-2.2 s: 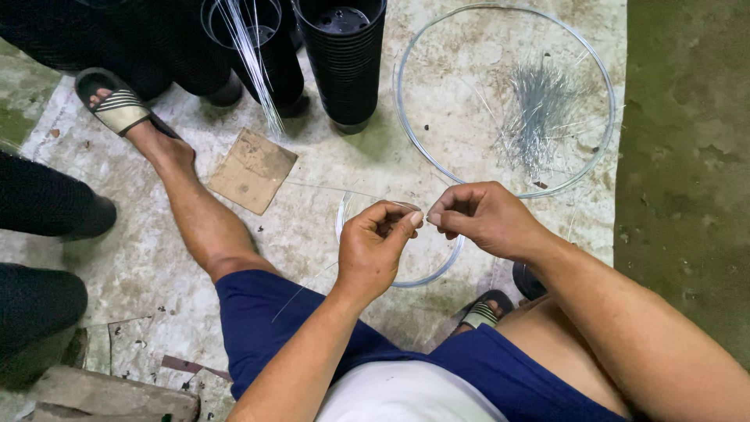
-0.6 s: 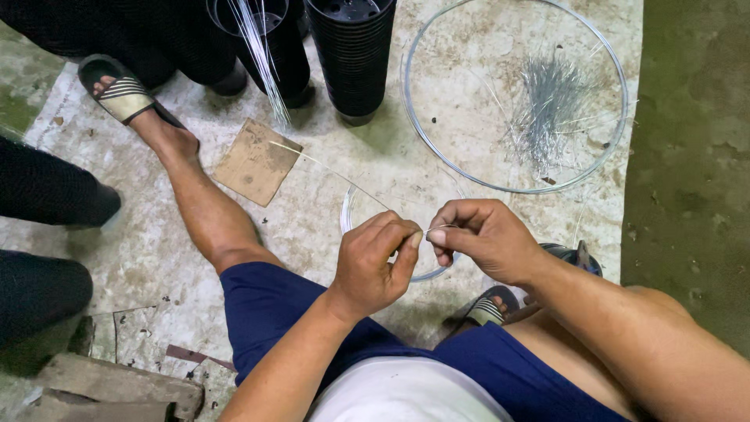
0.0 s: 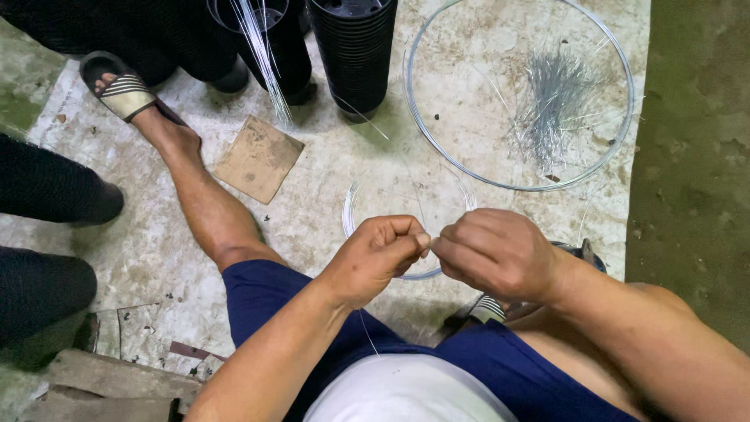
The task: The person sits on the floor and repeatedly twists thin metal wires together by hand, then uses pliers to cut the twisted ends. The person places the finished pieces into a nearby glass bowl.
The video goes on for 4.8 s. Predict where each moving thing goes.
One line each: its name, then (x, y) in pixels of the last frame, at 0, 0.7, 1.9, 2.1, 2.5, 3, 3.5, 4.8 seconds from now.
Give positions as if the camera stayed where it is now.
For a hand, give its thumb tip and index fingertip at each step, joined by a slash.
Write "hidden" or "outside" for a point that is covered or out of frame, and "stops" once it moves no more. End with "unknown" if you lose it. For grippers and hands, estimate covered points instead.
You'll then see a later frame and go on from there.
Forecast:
thin twisted wire hanger with hook: (430, 243) (430, 233) (428, 223) (437, 217) (460, 211) (476, 181) (485, 159) (464, 146)
left hand: (425, 238)/(423, 256) (424, 238)/(422, 235) (422, 231)/(427, 214) (431, 227)/(437, 213) (451, 222)/(455, 213) (459, 193)/(463, 189) (470, 173)/(476, 171) (457, 149)/(462, 154)
right hand: (441, 255)/(437, 242) (442, 233)/(438, 237) (438, 232)/(437, 223) (444, 220)/(443, 217) (467, 196)/(466, 212) (493, 163)/(492, 181) (508, 121)/(502, 146) (479, 124)/(475, 133)

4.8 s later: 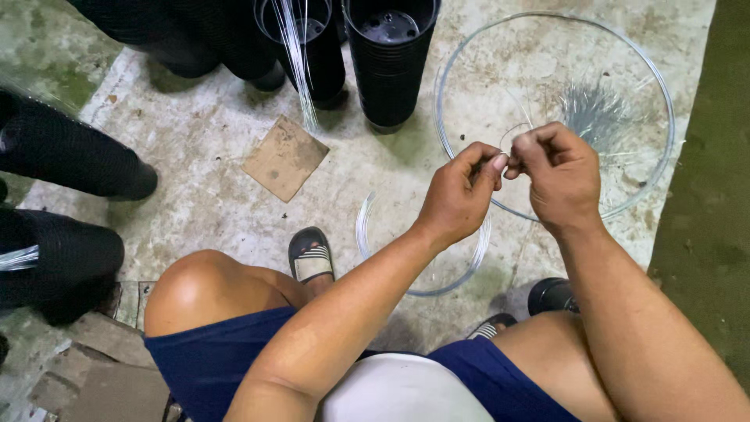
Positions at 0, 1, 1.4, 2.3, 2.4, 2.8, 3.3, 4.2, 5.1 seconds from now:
thin twisted wire hanger with hook: (507, 157) outside outside (476, 147) (482, 152) (493, 170) (497, 172) (493, 175) (488, 176)
single thin wire strand: hidden (327, 102) (358, 153) (484, 180) (482, 182) (496, 176) (498, 174) hidden hidden
left hand: (500, 159)/(504, 164) outside outside (467, 152)/(472, 156) (474, 155)/(480, 158) (486, 163)/(494, 160) (488, 163)/(497, 161) (486, 172)/(489, 180) (482, 167)/(487, 163)
right hand: (525, 137)/(520, 146) (326, 88)/(328, 93) (363, 143)/(362, 146) (488, 185)/(487, 183) (485, 185)/(485, 183) (497, 187)/(491, 189) (505, 186)/(499, 191) (514, 183)/(504, 179) (498, 188)/(495, 186)

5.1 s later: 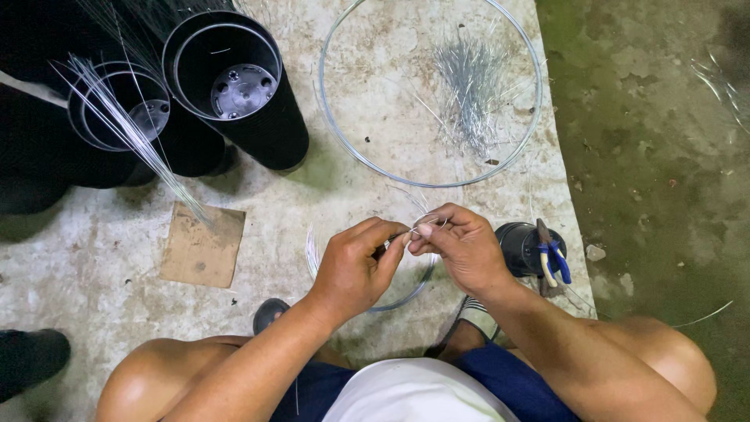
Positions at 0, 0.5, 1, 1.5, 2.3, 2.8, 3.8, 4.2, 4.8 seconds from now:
thin twisted wire hanger with hook: (412, 231) (414, 235) (419, 239) (410, 237) (423, 255) (431, 271) (415, 241) (412, 244) (427, 261)
left hand: (404, 241)/(406, 232) (406, 246)/(410, 240) (406, 242)/(410, 246) (407, 238)/(406, 238) (412, 266)/(417, 259) (420, 278)/(426, 275) (407, 244)/(408, 236) (409, 253)/(411, 246) (419, 274)/(418, 273)
right hand: (427, 227)/(424, 224) (430, 233)/(428, 230) (427, 243)/(430, 236) (417, 249)/(417, 241) (434, 253)/(431, 251) (439, 258)/(437, 265) (424, 245)/(429, 244) (425, 253)/(424, 247) (437, 253)/(435, 260)

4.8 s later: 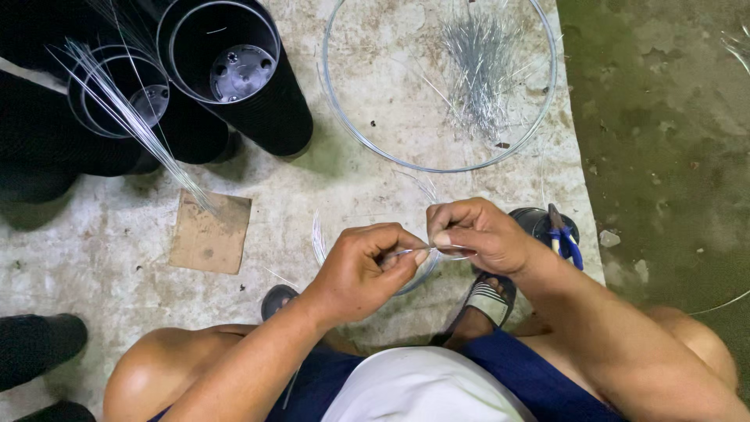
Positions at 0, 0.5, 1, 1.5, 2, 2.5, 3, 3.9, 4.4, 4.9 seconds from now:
thin twisted wire hanger with hook: (430, 247) (418, 235) (415, 232) (417, 239) (428, 251) (431, 266) (421, 245) (429, 258) (421, 247) (423, 250)
left hand: (422, 260)/(420, 260) (408, 246)/(414, 231) (407, 235)/(412, 227) (407, 250)/(412, 243) (416, 264)/(418, 254) (421, 276)/(426, 270) (413, 252)/(413, 246) (415, 270)/(415, 262) (410, 255)/(408, 254) (416, 257)/(414, 256)
right hand: (440, 240)/(438, 246) (435, 242)/(426, 243) (423, 242)/(426, 233) (426, 246)/(428, 238) (439, 248)/(436, 248) (434, 257)/(437, 266) (428, 257)/(433, 238) (435, 270)/(436, 268) (434, 262)/(434, 243) (433, 255)/(434, 246)

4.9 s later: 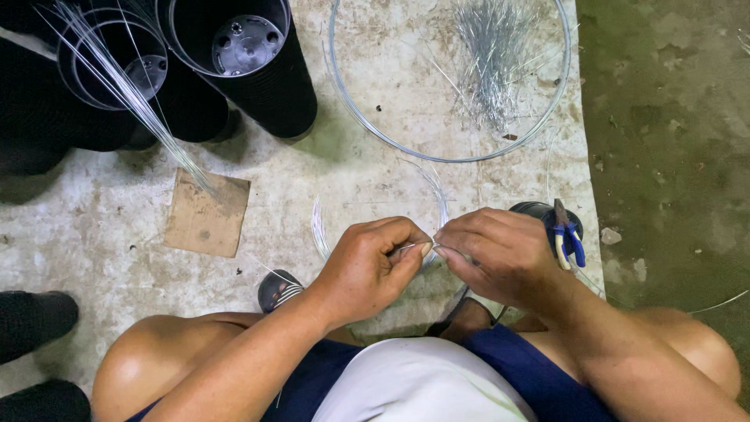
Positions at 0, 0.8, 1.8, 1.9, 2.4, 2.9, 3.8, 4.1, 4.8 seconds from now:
thin twisted wire hanger with hook: (432, 244) (425, 252) (425, 246) (436, 228) (428, 230) (408, 217) (396, 204) (397, 198) (433, 211)
pliers with blue and cream handles: (565, 232) (565, 232) (565, 232) (565, 232) (565, 232) (565, 232) (548, 211) (515, 161) (492, 186)
left hand: (425, 251)/(423, 250) (418, 261)/(414, 255) (421, 247)/(418, 239) (419, 241)/(419, 220) (424, 238)/(430, 233) (413, 222)/(416, 225) (399, 216)/(403, 222) (396, 213)/(402, 218) (421, 222)/(425, 231)
right hand: (441, 250)/(445, 241) (432, 257)/(435, 259) (438, 254)/(442, 248) (448, 239)/(452, 234) (437, 246)/(442, 241) (466, 204)/(469, 200) (539, 220)/(564, 217) (494, 181)/(500, 177) (442, 205)/(443, 189)

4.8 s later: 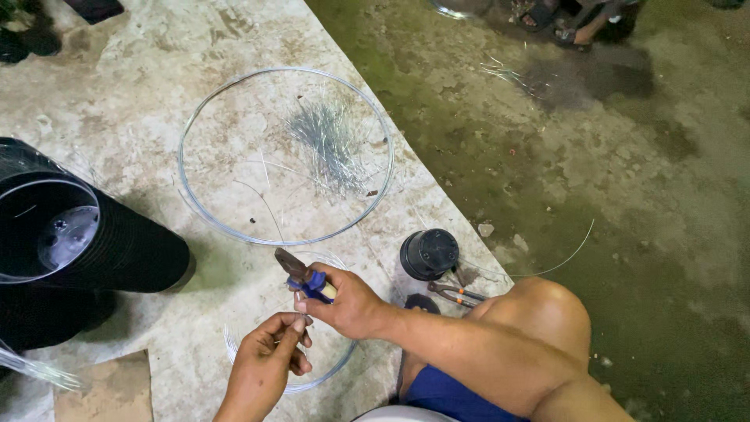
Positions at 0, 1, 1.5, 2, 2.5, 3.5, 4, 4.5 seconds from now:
thin twisted wire hanger with hook: (301, 312) (304, 301) (301, 304) (252, 315) (261, 312) (257, 314) stops
pliers with blue and cream handles: (307, 279) (319, 259) (316, 267) (310, 312) (282, 336) (278, 341) stops
left hand: (299, 326)/(309, 330) (302, 327)/(301, 317) (297, 324)/(300, 320) (251, 330)/(240, 320) (249, 338)/(236, 328) stops
right hand: (299, 306)/(296, 291) (312, 283)/(315, 267) (309, 288)/(314, 270) (325, 317)/(334, 297) (312, 346)/(305, 328) (311, 347)/(305, 326) (314, 350)/(311, 342) (312, 350)/(305, 330)

